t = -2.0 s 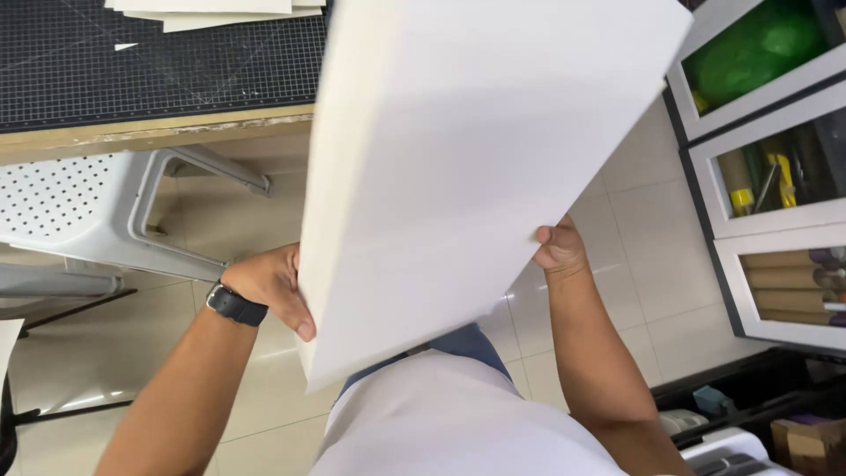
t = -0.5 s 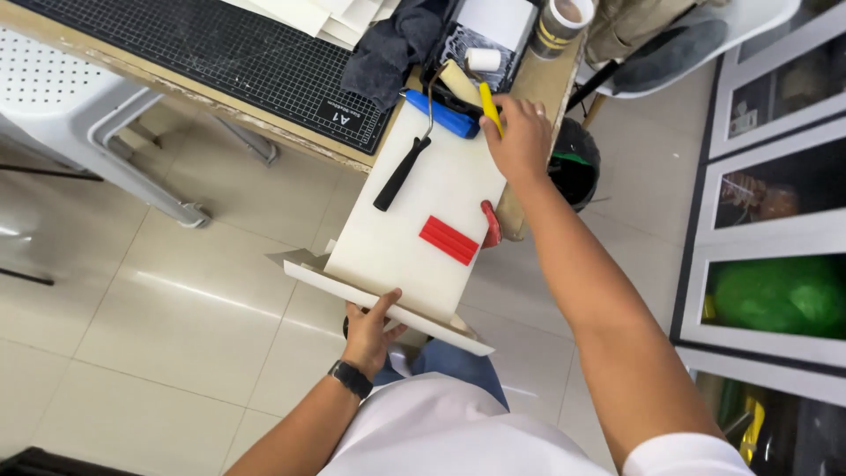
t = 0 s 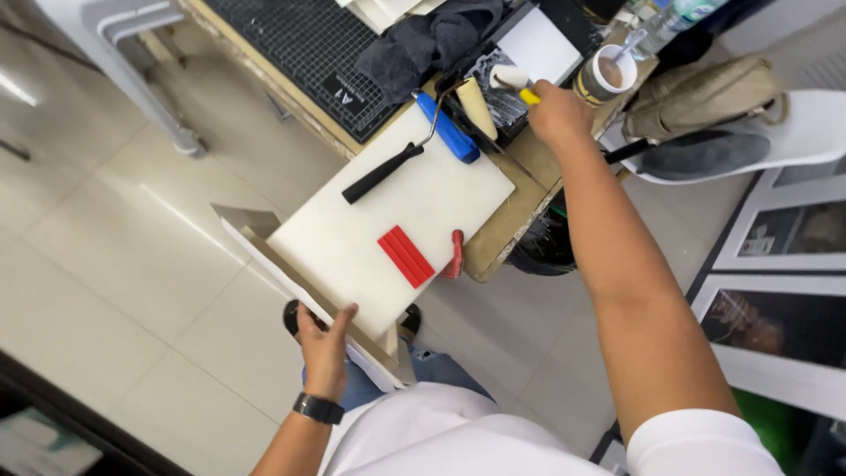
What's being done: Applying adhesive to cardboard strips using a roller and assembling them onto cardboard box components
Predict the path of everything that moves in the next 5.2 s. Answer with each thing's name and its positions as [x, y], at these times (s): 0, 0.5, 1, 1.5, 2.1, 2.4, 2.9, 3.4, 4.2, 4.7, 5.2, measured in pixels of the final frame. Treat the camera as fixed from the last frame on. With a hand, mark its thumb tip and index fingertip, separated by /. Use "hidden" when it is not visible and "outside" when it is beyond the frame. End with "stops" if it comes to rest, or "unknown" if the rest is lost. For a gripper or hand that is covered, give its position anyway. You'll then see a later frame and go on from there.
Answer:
white paper-covered cardboard panel: [309, 299] [321, 289] [324, 287] [318, 304] [309, 311] [304, 311] [299, 313] stops
yellow-handled glue roller: [526, 93] [537, 56] [556, 89] [523, 71] [382, 310] [400, 370] [404, 399] [398, 389] [357, 357] [332, 339] [311, 320]
left hand: [351, 303]/[320, 285] [347, 304]/[328, 283] [335, 301]/[305, 295] [319, 304]/[308, 297] [310, 303]/[311, 302] stops
right hand: [537, 104]/[535, 91] [552, 75]/[549, 61] [566, 86]/[560, 74] [542, 77]/[534, 60] [416, 337]/[395, 314] [423, 400]/[409, 376] [423, 429]/[410, 403] [418, 418]/[406, 393] [378, 387]/[367, 362] [353, 370]/[341, 342] [330, 352]/[322, 323]

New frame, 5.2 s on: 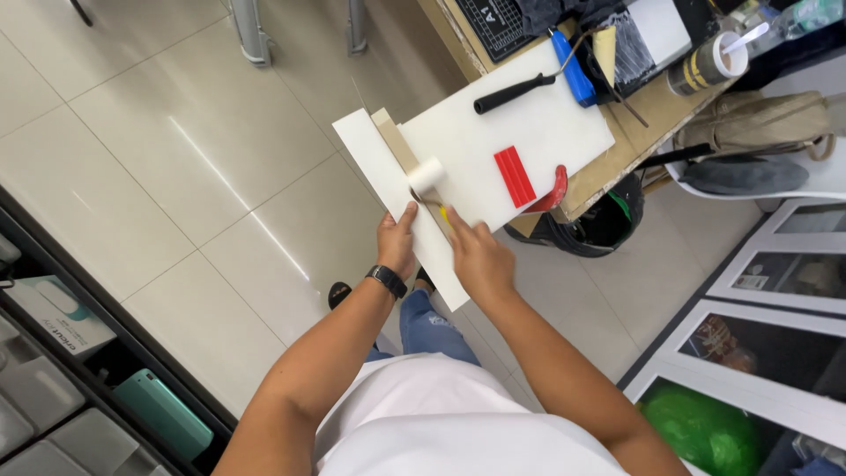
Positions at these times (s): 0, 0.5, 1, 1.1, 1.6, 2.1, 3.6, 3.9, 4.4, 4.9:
yellow-handled glue roller: [440, 205] [418, 173] [395, 138] [403, 154] [398, 135] [416, 120] [416, 166] [409, 159] [407, 145] [400, 136]
right hand: [452, 238]/[449, 211] [433, 206]/[428, 179] [413, 179]/[409, 149] [418, 187]/[414, 158] [417, 169]/[412, 140] [424, 157]/[420, 127] [426, 193]/[422, 163] [423, 189]/[418, 159] [419, 177]/[416, 148] [418, 174]/[413, 145]

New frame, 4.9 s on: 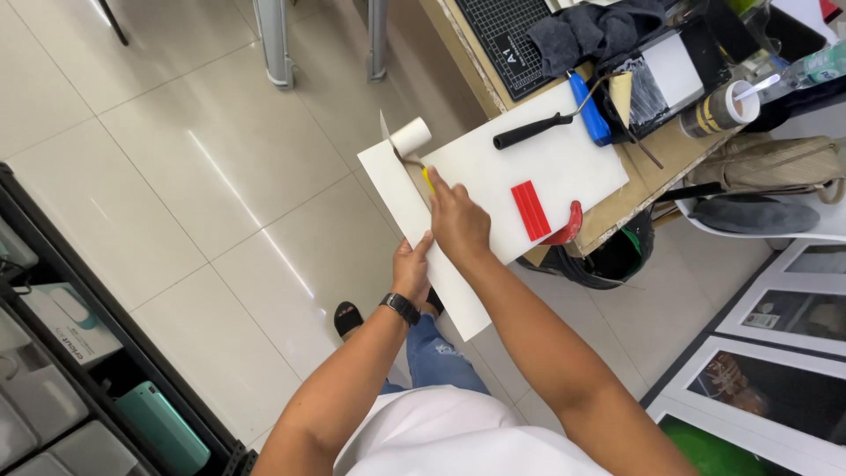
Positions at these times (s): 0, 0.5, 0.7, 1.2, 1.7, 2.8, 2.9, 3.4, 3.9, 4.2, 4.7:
yellow-handled glue roller: [422, 167] [423, 178] [457, 239] [472, 262] [439, 200] [479, 277] [493, 304] [507, 325] [502, 311] [501, 306] [518, 337]
right hand: [437, 204]/[434, 175] [438, 218]/[436, 189] [465, 261]/[462, 232] [480, 293]/[477, 264] [448, 232]/[447, 203] [488, 307]/[486, 279] [502, 336]/[500, 308] [515, 352]/[512, 323] [509, 338]/[508, 310] [508, 340]/[507, 311] [525, 368]/[522, 339]

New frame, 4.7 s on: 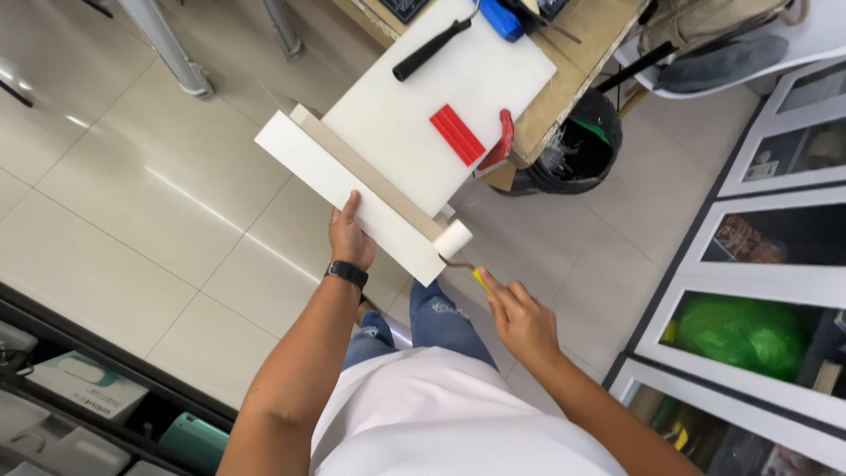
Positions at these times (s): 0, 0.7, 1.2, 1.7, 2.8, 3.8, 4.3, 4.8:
white paper-covered cardboard panel: [354, 194] [352, 191] [358, 182] [345, 153] [378, 162] [371, 157] stops
yellow-handled glue roller: [473, 268] [571, 22] outside stops
red plastic squeegee: [456, 135] [456, 135] [456, 135] [443, 109] [341, 208] [357, 213] [417, 224] [454, 238]
left hand: [353, 188]/[356, 185] [356, 191]/[355, 185] [381, 197]/[371, 185] [349, 191]/[357, 178] [372, 165]/[380, 158] [331, 178]/[366, 167] [332, 166]/[375, 161] [338, 161]/[378, 145]
right hand: [490, 296]/[478, 269] [567, 70]/[579, 36] [489, 41]/[502, 18] [431, 118]/[451, 95] [366, 168]/[360, 171] [386, 176]/[360, 192] [404, 215]/[432, 225] [430, 243]/[468, 226]

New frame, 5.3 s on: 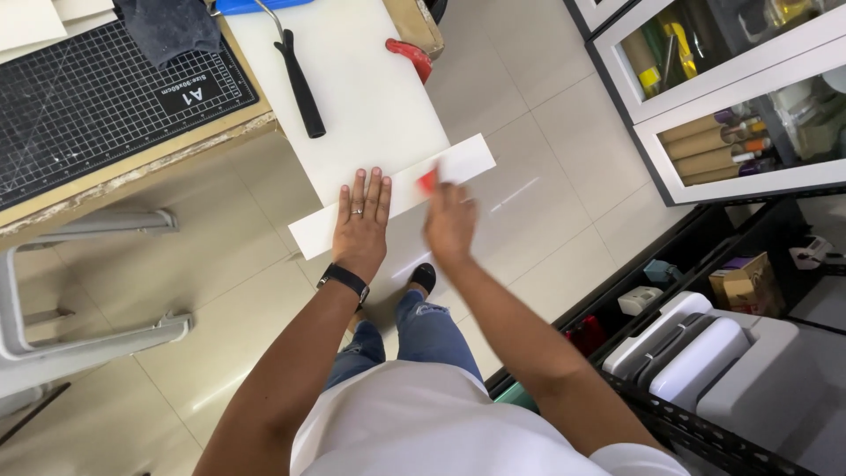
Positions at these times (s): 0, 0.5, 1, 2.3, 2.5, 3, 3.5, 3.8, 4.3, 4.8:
white paper-covered cardboard panel: [394, 196] [392, 188] [395, 196] [392, 199] [390, 200] [416, 185] stops
red plastic squeegee: [431, 182] [437, 170] [480, 160] [380, 207] [439, 178] [463, 172] [403, 187] [398, 195] [337, 229] [336, 233]
left hand: [382, 223]/[387, 181] [385, 224]/[384, 179] [386, 222]/[375, 177] [341, 243]/[259, 210] [340, 238]/[266, 210] [349, 220]/[301, 206] [317, 221]/[303, 207] [312, 226]/[303, 212] stops
right hand: [445, 199]/[440, 164] [449, 198]/[450, 157] [474, 184]/[479, 144] [394, 221]/[395, 186] [441, 197]/[445, 159] [454, 193]/[463, 157] [403, 217]/[404, 186] [401, 217]/[393, 175] [355, 223]/[320, 219] [351, 228]/[325, 228]

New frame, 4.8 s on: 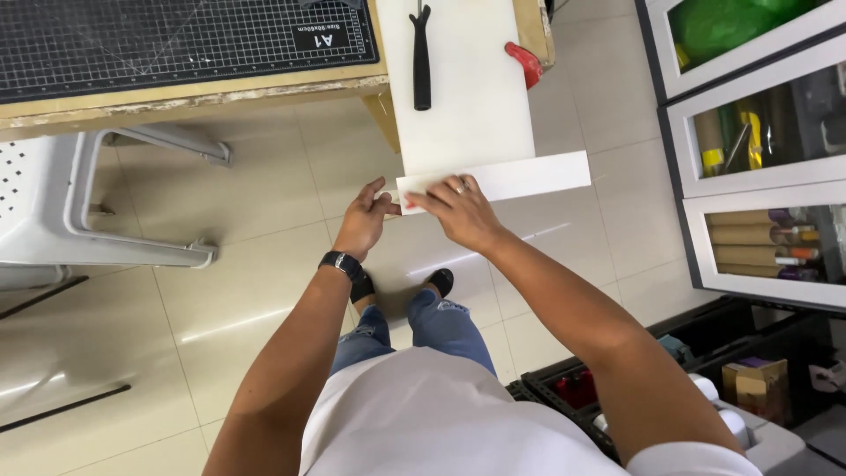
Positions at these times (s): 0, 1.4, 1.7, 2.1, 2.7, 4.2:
white paper-covered cardboard panel: [493, 182] [492, 187] [479, 195] [446, 195] stops
red plastic squeegee: [414, 204] [488, 180] [546, 182] [516, 181] [473, 185] [541, 176]
left hand: [388, 195]/[384, 181] [423, 223]/[392, 162] [408, 226]/[383, 170] [372, 226]/[340, 166] [372, 227]/[340, 165] [501, 210]/[505, 194]
right hand: [429, 204]/[406, 196] [484, 205]/[495, 182] [534, 202]/[551, 175] [514, 202]/[520, 175] [481, 206]/[482, 178] [552, 182]/[540, 162]

